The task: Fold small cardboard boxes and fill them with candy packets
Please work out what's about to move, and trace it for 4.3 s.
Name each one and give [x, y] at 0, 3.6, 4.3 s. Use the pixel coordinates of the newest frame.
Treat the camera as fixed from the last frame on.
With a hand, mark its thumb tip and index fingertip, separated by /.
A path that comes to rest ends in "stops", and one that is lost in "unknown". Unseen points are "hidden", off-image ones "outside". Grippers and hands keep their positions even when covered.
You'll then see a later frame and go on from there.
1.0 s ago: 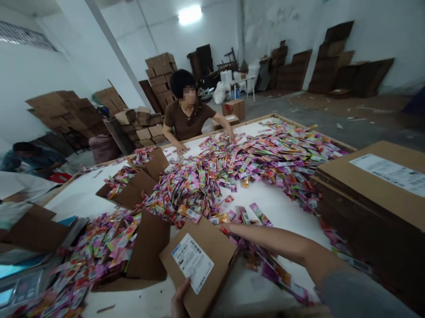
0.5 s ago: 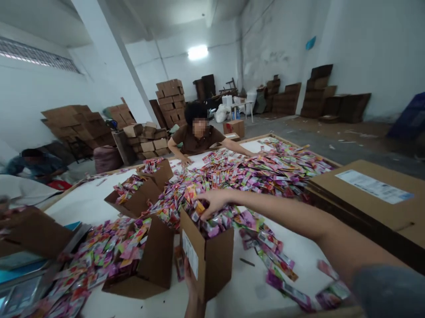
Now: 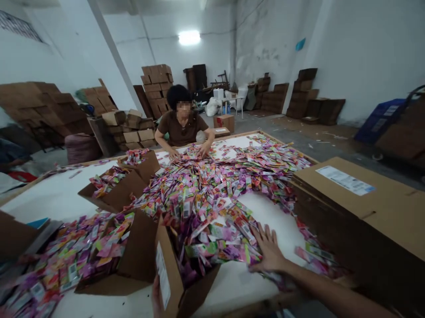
small cardboard box with white label: [183, 272] [192, 254] [193, 252]
handful of candy packets: [194, 247] [186, 237] [190, 242]
left hand: [162, 273]/[173, 270] [187, 250]/[190, 250] [183, 278]/[156, 233]
right hand: [250, 267]/[252, 224] [201, 235]/[196, 233] [203, 206]/[200, 193]

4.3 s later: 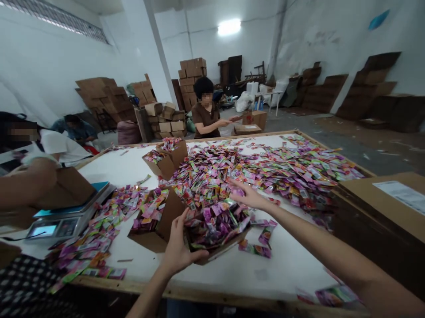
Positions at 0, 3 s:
small cardboard box with white label: [216, 233] [150, 236]
handful of candy packets: [214, 224] [145, 214]
left hand: [206, 252]/[186, 209] [151, 229]/[157, 221]
right hand: [229, 196]/[226, 184] [234, 235]/[231, 220]

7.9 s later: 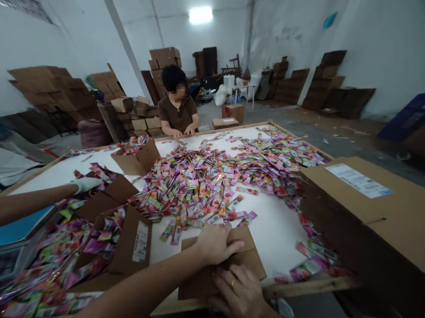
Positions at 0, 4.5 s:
small cardboard box with white label: [220, 265] [199, 226]
left hand: [243, 243]/[229, 236] [182, 227]/[192, 224]
right hand: [215, 300]/[214, 279] [191, 189]/[195, 184]

